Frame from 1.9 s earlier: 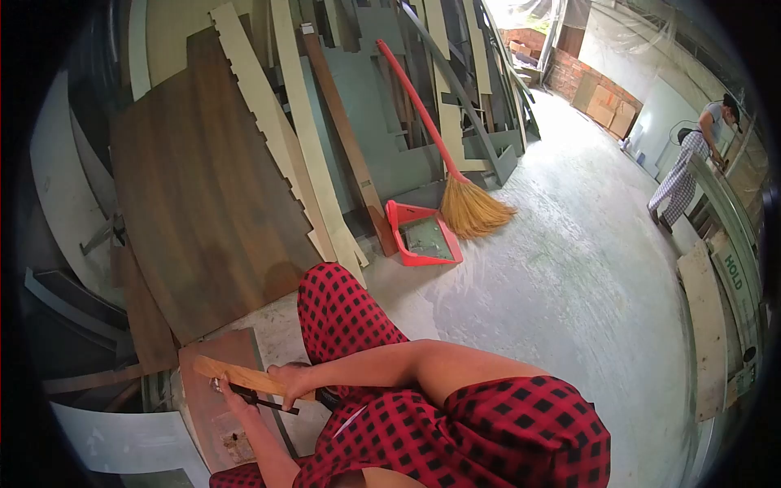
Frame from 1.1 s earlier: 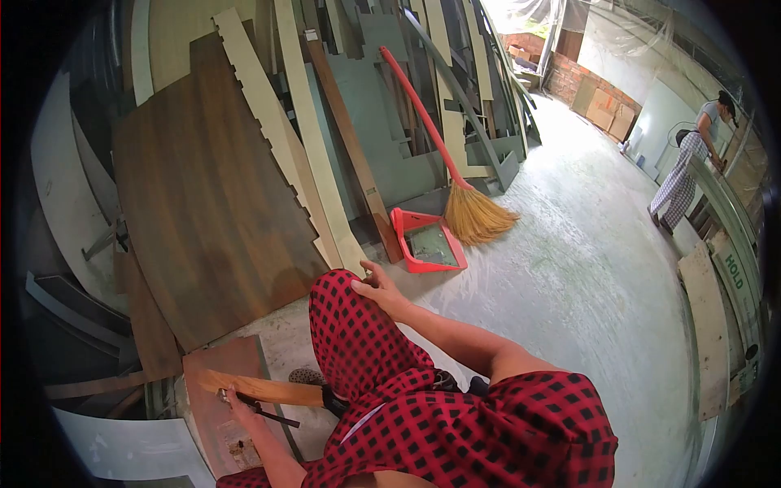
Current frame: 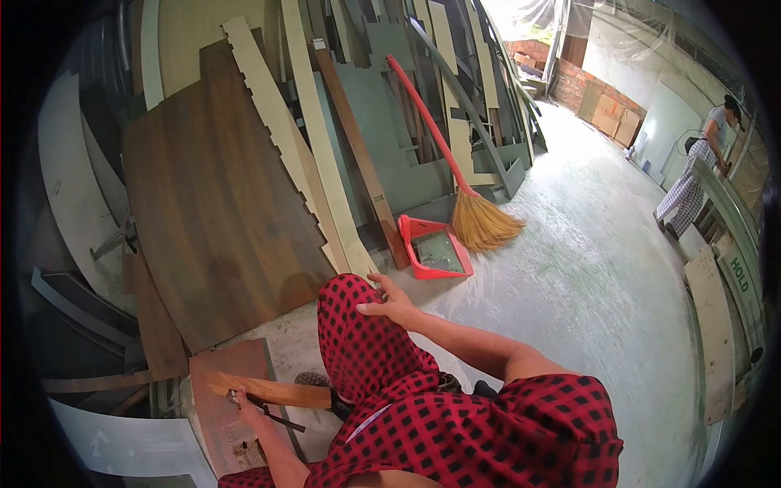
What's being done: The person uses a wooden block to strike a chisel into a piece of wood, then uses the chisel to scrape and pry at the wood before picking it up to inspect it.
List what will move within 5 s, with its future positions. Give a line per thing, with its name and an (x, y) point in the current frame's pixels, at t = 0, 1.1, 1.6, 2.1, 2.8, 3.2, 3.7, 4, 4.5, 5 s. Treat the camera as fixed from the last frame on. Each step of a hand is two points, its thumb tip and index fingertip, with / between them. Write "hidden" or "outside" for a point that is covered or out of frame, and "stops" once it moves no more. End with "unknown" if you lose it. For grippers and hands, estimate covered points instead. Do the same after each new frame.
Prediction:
long light wooden block: (267, 389) (269, 390) (269, 389) (270, 389) (251, 384) (253, 378) stops
left hand: (239, 387)/(242, 388) (241, 385)/(243, 390) (243, 386)/(244, 392) (244, 385)/(243, 390) (222, 386)/(224, 382) (221, 380)/(224, 374) (228, 378)/(231, 372) stops
right hand: (361, 306)/(370, 278) (361, 314)/(371, 287) (362, 314)/(368, 292) (361, 312)/(369, 290) (300, 398)/(277, 356) (311, 406)/(284, 370) (313, 404)/(289, 375) stops

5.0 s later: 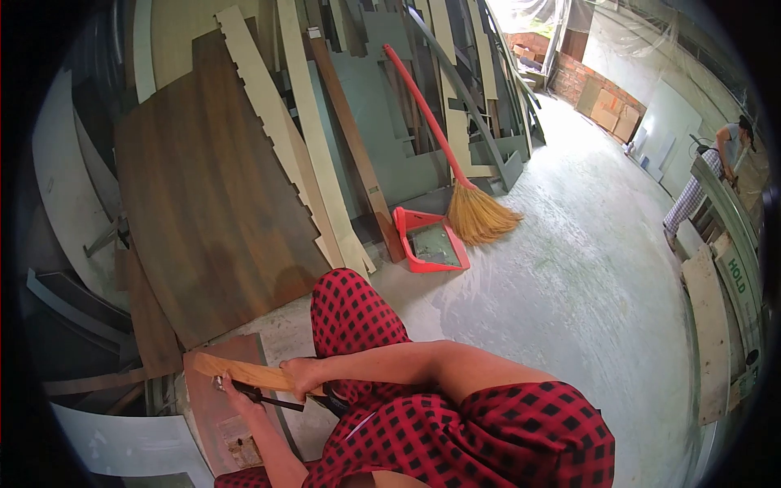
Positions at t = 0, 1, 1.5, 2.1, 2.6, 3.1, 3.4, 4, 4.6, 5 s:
long light wooden block: (250, 373) (252, 374) (252, 373) (254, 365) (247, 372) (257, 368) (259, 366) (253, 376) (249, 396) (247, 397)
wood-handled chisel: (253, 394) (255, 393) (256, 394) (248, 393) (193, 417) (222, 419) (225, 416) (199, 424) (211, 456) (212, 451)
left hand: (223, 375)/(227, 370) (224, 376)/(230, 370) (225, 375)/(230, 369) (223, 374)/(231, 375) (183, 398)/(184, 405) (209, 408)/(202, 405) (219, 408)/(212, 406) (187, 407)/(184, 415) (195, 441)/(198, 455) (198, 440)/(198, 449)
right hand: (305, 401)/(286, 374) (306, 401)/(287, 374) (307, 401)/(287, 374) (296, 397)/(286, 377) (287, 396)/(277, 376) (292, 399)/(286, 378) (293, 398)/(286, 379) (282, 399)/(277, 382) (283, 414)/(272, 398) (282, 415)/(272, 398)

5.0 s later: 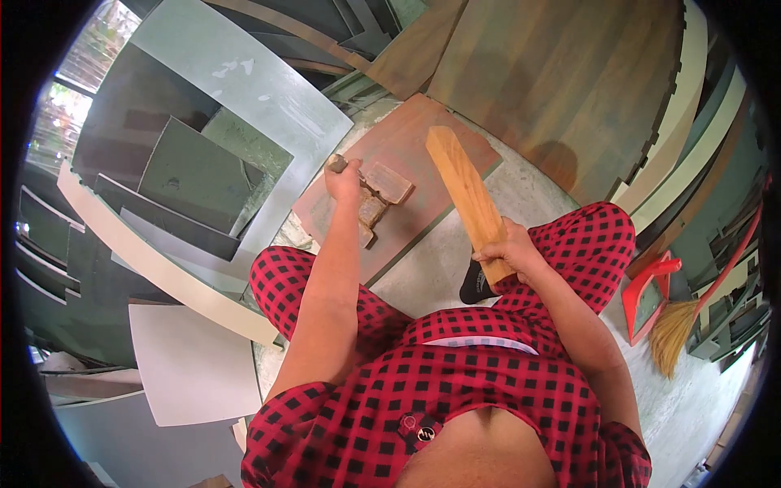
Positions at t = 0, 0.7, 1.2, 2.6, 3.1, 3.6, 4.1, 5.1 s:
long light wooden block: (471, 201) (461, 200) (452, 200) (445, 202) (444, 203) (349, 133) (368, 131) (361, 143)
wood-handled chisel: (351, 177) (353, 213) (367, 227) (342, 180) (343, 178) (351, 175) stops
left hand: (353, 158)/(341, 162) (370, 206)/(361, 204) (386, 212)/(379, 200) (349, 161)/(335, 169) (356, 162)/(336, 167) (362, 166)/(346, 164) (360, 168)/(349, 169) (357, 170)/(350, 172)
right hand: (479, 254)/(485, 228) (472, 249)/(476, 226) (466, 248)/(470, 227) (463, 256)/(467, 230) (462, 257)/(466, 232) (416, 228)/(420, 170) (413, 223)/(421, 174) (414, 231)/(422, 184)

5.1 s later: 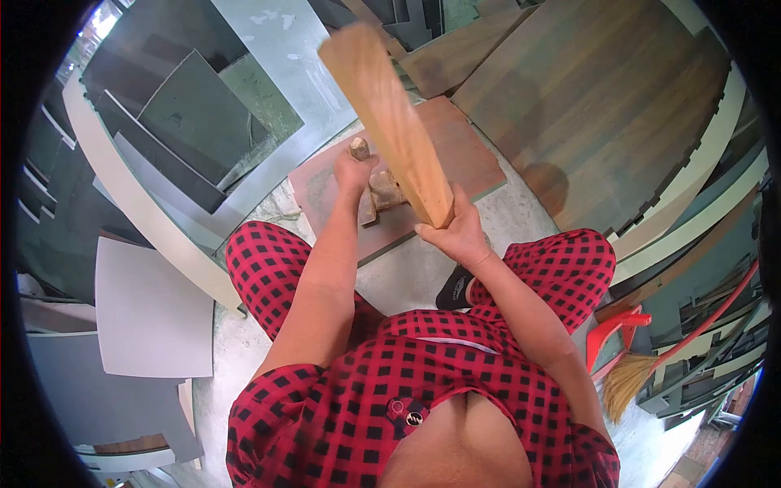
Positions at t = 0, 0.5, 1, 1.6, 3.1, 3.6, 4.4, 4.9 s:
long light wooden block: (393, 128) (392, 132) (384, 151) (388, 177) (434, 174) (394, 168) (401, 139) (393, 193)
left hand: (371, 154)/(363, 153) (372, 157)/(360, 156) (367, 156)/(360, 154) (370, 159)/(362, 155) (369, 158)/(358, 156) (376, 154)/(368, 148) (378, 155)/(368, 149) (352, 149)/(352, 147)
right hand: (422, 229)/(440, 185) (419, 229)/(436, 184) (422, 234)/(439, 194) (429, 242)/(440, 210) (443, 227)/(455, 210) (436, 235)/(446, 203) (430, 223)/(444, 191) (427, 248)/(428, 219)

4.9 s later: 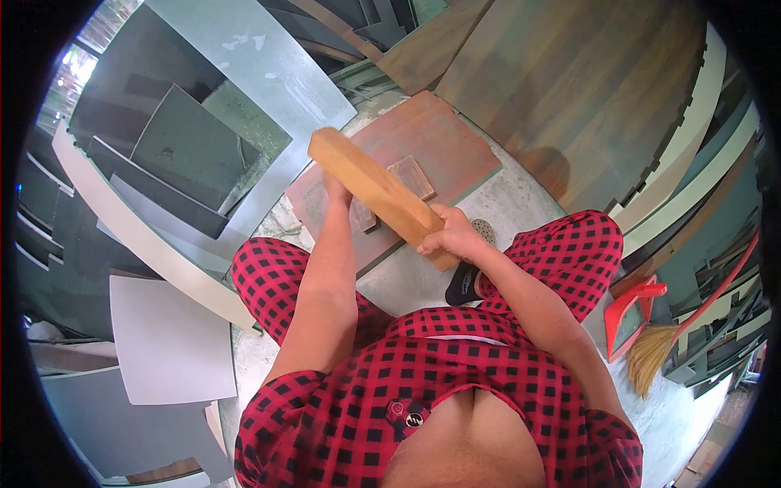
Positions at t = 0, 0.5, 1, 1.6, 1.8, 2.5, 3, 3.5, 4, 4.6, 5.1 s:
long light wooden block: (382, 195) (433, 202) (432, 201) (401, 132) (377, 135) (371, 171) (368, 182) (390, 172) (433, 202) (433, 201) (380, 120)
left hand: (340, 157)/(340, 155) (338, 162)/(333, 167) (349, 158)/(339, 161) (357, 163)/(347, 164) (361, 163)/(350, 160) (355, 155)/(353, 155) (340, 158)/(343, 152) (354, 163)/(346, 161) (337, 167)/(331, 170) (349, 163)/(340, 166) (360, 164)/(350, 163)
right hand: (423, 246)/(421, 217) (447, 237)/(461, 214) (449, 239)/(461, 214) (427, 209)/(442, 185) (424, 210)/(439, 184) (419, 237)/(432, 203) (422, 242)/(433, 209) (425, 233)/(437, 207) (443, 237)/(457, 222) (443, 237)/(459, 219) (419, 209)/(435, 180)

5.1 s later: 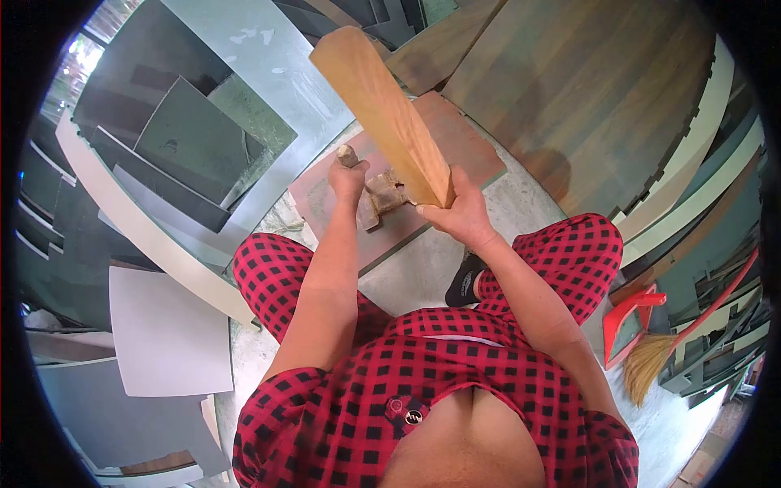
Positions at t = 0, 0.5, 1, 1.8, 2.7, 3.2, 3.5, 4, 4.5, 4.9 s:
long light wooden block: (387, 120) (383, 113) (377, 126) (442, 201) (440, 199) (410, 150) (384, 167) (386, 167) (384, 176) (437, 198)
wood-handled chisel: (353, 166) (352, 163) (353, 164) (334, 174) (348, 165) (354, 164) (362, 178) (363, 179) (345, 177) (332, 176)
left hand: (365, 163)/(355, 162) (365, 160)/(354, 158) (363, 158)/(356, 156) (339, 164)/(331, 166) (360, 159)/(349, 161) (366, 161)/(354, 160) (368, 158)/(358, 154) (368, 161)/(359, 157) (368, 159)/(357, 157) (340, 164)/(331, 167)
right hand: (423, 211)/(440, 182) (420, 210)/(435, 179) (417, 216)/(437, 185) (453, 238)/(467, 220) (452, 239)/(468, 216) (436, 216)/(452, 192) (426, 221)/(444, 192) (430, 224)/(447, 201) (431, 233)/(444, 207) (451, 235)/(465, 215)

